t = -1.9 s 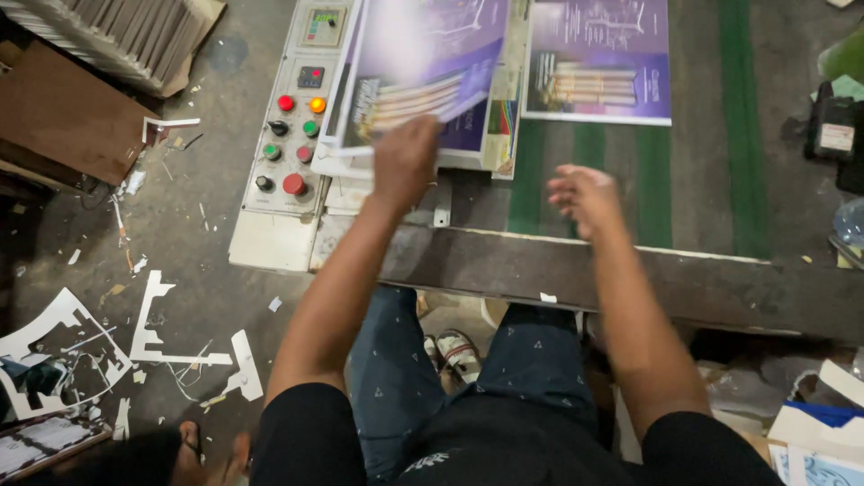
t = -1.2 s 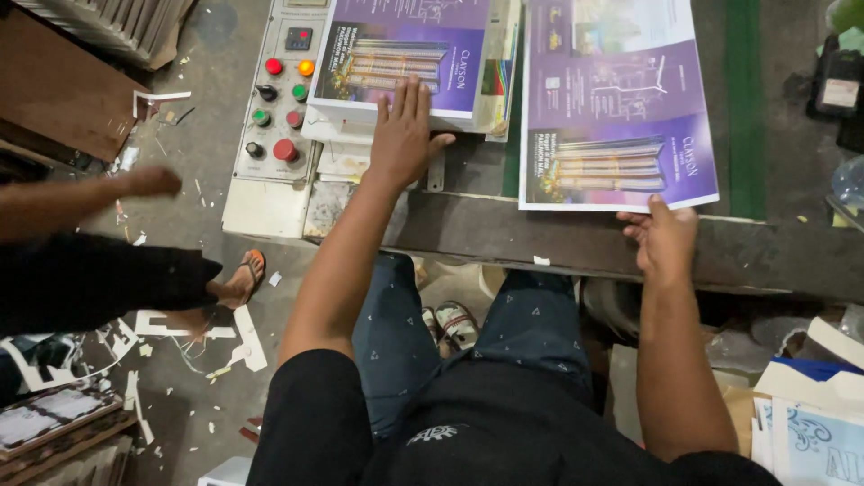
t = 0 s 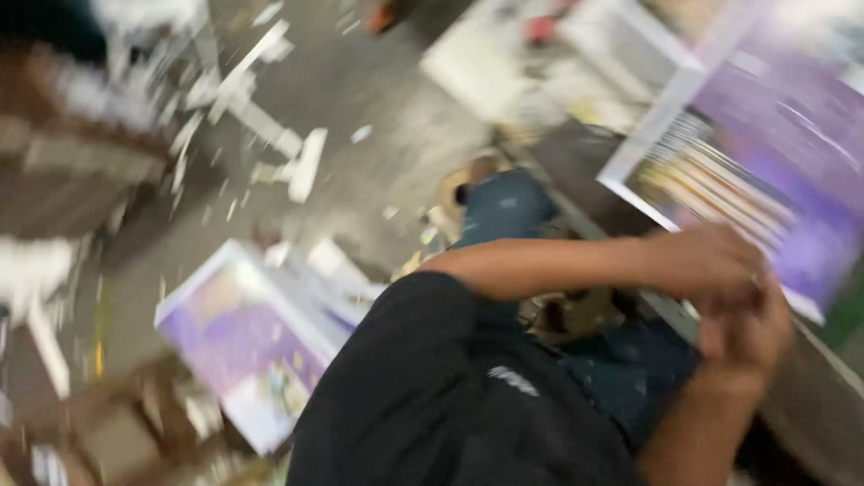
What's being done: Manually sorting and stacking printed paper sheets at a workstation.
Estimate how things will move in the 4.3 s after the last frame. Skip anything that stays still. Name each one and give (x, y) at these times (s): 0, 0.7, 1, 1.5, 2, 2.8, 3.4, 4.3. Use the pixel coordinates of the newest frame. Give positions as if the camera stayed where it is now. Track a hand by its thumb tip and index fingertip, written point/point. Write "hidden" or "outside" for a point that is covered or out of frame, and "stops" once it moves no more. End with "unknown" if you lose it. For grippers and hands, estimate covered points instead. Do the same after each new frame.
purple printed sheet: (783, 142) (738, 189) (787, 136) (857, 64) (857, 64) hidden hidden hidden
purple printed sheet: (610, 68) (610, 68) (610, 68) (628, 20) (749, 158) (793, 156) (832, 67) (832, 67)
purple printed sheet: hidden hidden hidden hidden (636, 18) (636, 18) outside (696, 147)
left hand: (731, 302)/(744, 293) (592, 106)/(577, 37) (575, 80)/(560, 70) (542, 61)/(543, 61) (622, 260)/(631, 239) (557, 95)/(551, 74) (547, 68)/(542, 72) (584, 170)/(596, 167)
right hand: (770, 279)/(743, 266) (764, 298)/(771, 282) (782, 232)/(778, 225) (693, 237)/(688, 225) (652, 245)/(640, 233) (731, 233)/(724, 228) (718, 202)/(706, 195) (692, 246)/(693, 237)

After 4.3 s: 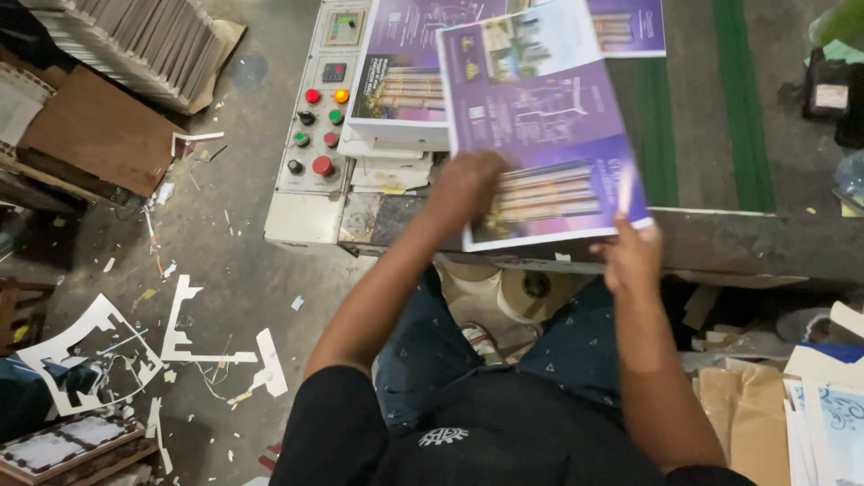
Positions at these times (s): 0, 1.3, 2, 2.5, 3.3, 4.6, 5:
purple printed sheet: (540, 121) (598, 38) outside hidden hidden hidden hidden
purple printed sheet: (402, 47) (438, 37) (452, 20) (577, 74) (602, 19) hidden hidden
purple printed sheet: hidden hidden (365, 43) (365, 43) (438, 22) (610, 57) (618, 25)
left hand: (494, 174)/(504, 169) (433, 126)/(438, 126) (468, 122)/(474, 118) (481, 133)/(476, 111) (447, 109)/(438, 115) (457, 113)/(437, 108) (442, 101)/(441, 104)
right hand: (618, 212)/(618, 204) (597, 136)/(626, 104) (545, 129)/(543, 120) (642, 177)/(637, 173) (632, 86)/(620, 91) (649, 155)/(642, 151) (649, 145)/(652, 142)

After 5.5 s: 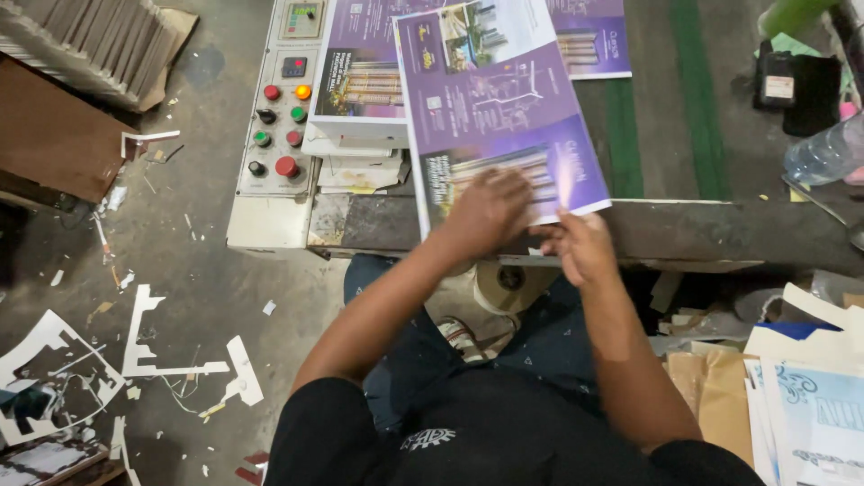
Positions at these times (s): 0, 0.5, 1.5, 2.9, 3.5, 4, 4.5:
purple printed sheet: (493, 108) (592, 141) (577, 40) hidden hidden hidden hidden
purple printed sheet: (365, 43) (365, 43) (443, 115) (571, 91) (571, 91) (571, 91) hidden
purple printed sheet: hidden hidden (346, 60) (397, 45) (466, 109) (553, 124) (589, 109)
left hand: (529, 213)/(527, 190) (432, 133)/(408, 97) (527, 228)/(517, 213) (415, 107)/(413, 112) (519, 217)/(518, 198) (454, 144)/(448, 116) (432, 116)/(413, 105)
right hand: (561, 208)/(551, 203) (655, 234)/(650, 228) (544, 224)/(532, 206) (626, 188)/(620, 181) (555, 208)/(543, 191) (632, 224)/(627, 215) (636, 193)/(632, 187)

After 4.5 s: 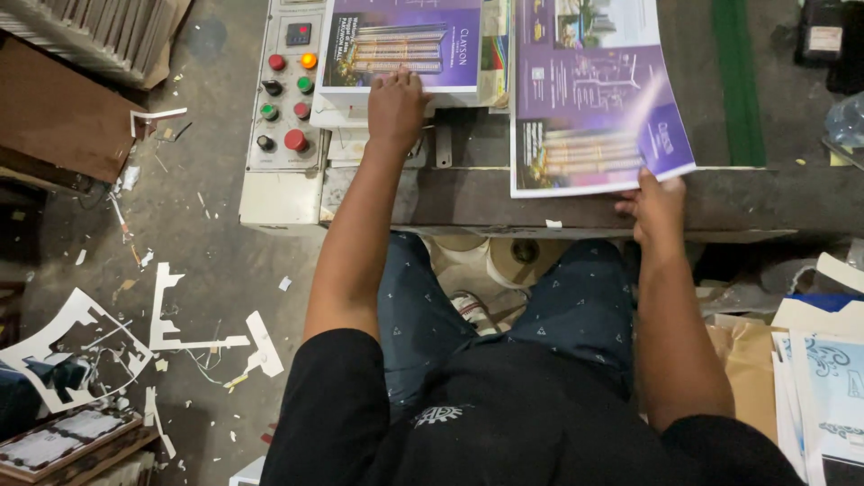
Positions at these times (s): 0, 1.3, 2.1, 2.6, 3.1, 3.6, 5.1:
purple printed sheet: (594, 81) outside hidden hidden hidden hidden hidden
purple printed sheet: (405, 27) (447, 76) (416, 71) (429, 89) (475, 78) (589, 89) (583, 14)
purple printed sheet: hidden (504, 139) (595, 96) (587, 15) outside hidden hidden
purple printed sheet: hidden hidden (337, 15) (337, 15) (337, 15) (337, 15) (448, 71)
left hand: (433, 94)/(414, 83) (491, 157)/(490, 144) (411, 147)/(411, 134) (436, 186)/(436, 174) (515, 200)/(518, 186) (448, 102)/(415, 62) (467, 142)/(466, 136)
right hand: (644, 169)/(641, 162) (516, 168)/(500, 169) (639, 188)/(633, 181) (619, 77)/(608, 79) (536, 202)/(524, 190) (643, 197)/(637, 194) (518, 191)/(516, 176)

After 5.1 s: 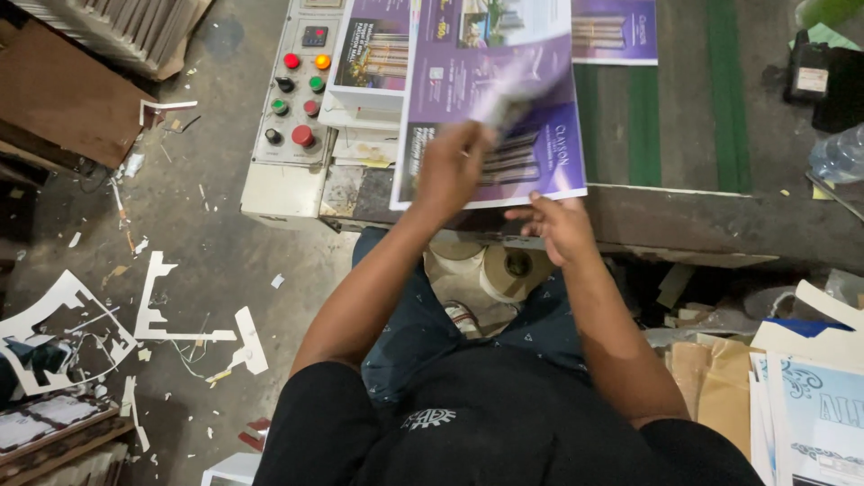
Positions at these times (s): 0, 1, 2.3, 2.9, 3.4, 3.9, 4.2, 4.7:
purple printed sheet: (489, 65) (441, 39) outside (602, 10) outside outside outside hidden
purple printed sheet: (520, 142) (606, 73) outside hidden hidden hidden hidden hidden
purple printed sheet: (373, 34) (373, 34) (373, 34) (373, 34) (421, 16) (493, 66) (509, 57) (439, 27)
purple printed sheet: hidden hidden hidden hidden hidden hidden (548, 129) (603, 98)
left hand: (489, 141)/(489, 135) (460, 156)/(470, 139) (521, 139)/(523, 123) (467, 102)/(441, 59) (447, 81)/(447, 81) (535, 171)/(529, 159) (518, 139)/(519, 137) (385, 62)/(382, 40)
right hand: (533, 194)/(532, 179) (641, 173)/(635, 170) (541, 157)/(530, 144) (656, 151)/(648, 146) (647, 114)/(644, 114) (566, 158)/(533, 167) (562, 175)/(556, 169) (670, 198)/(665, 197)

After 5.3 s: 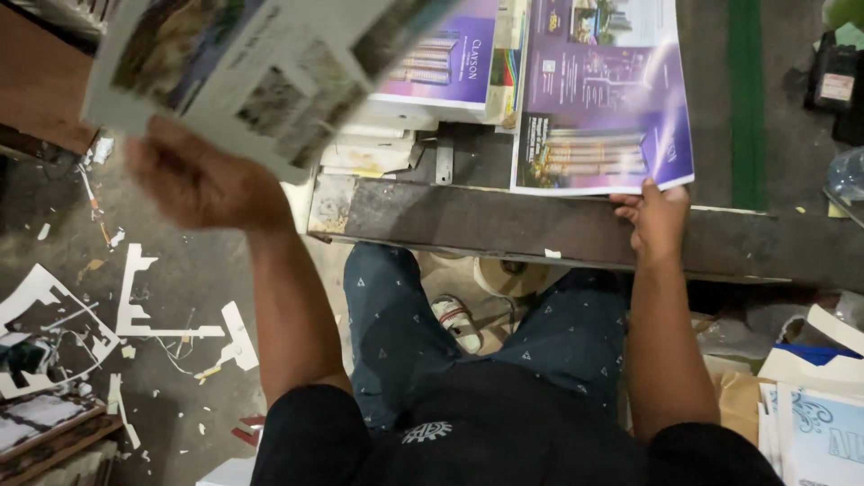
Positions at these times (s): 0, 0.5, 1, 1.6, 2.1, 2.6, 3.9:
purple printed sheet: (263, 61) outside outside (586, 40) (588, 1) outside hidden
purple printed sheet: (601, 81) outside outside hidden hidden hidden hidden
purple printed sheet: (445, 47) (445, 47) (445, 47) (445, 47) (445, 47) outside (606, 44)
left hand: (164, 126)/(179, 126) (431, 132)/(442, 110) (482, 125)/(484, 108) (480, 119)/(472, 90) (445, 95)/(432, 91) (447, 85)/(447, 84) (442, 105)/(434, 86)
right hand: (649, 176)/(641, 173) (639, 45)/(634, 45) (568, 85)/(562, 86) (642, 167)/(637, 164) (641, 79)/(632, 80) (558, 118)/(550, 112) (654, 141)/(648, 137)

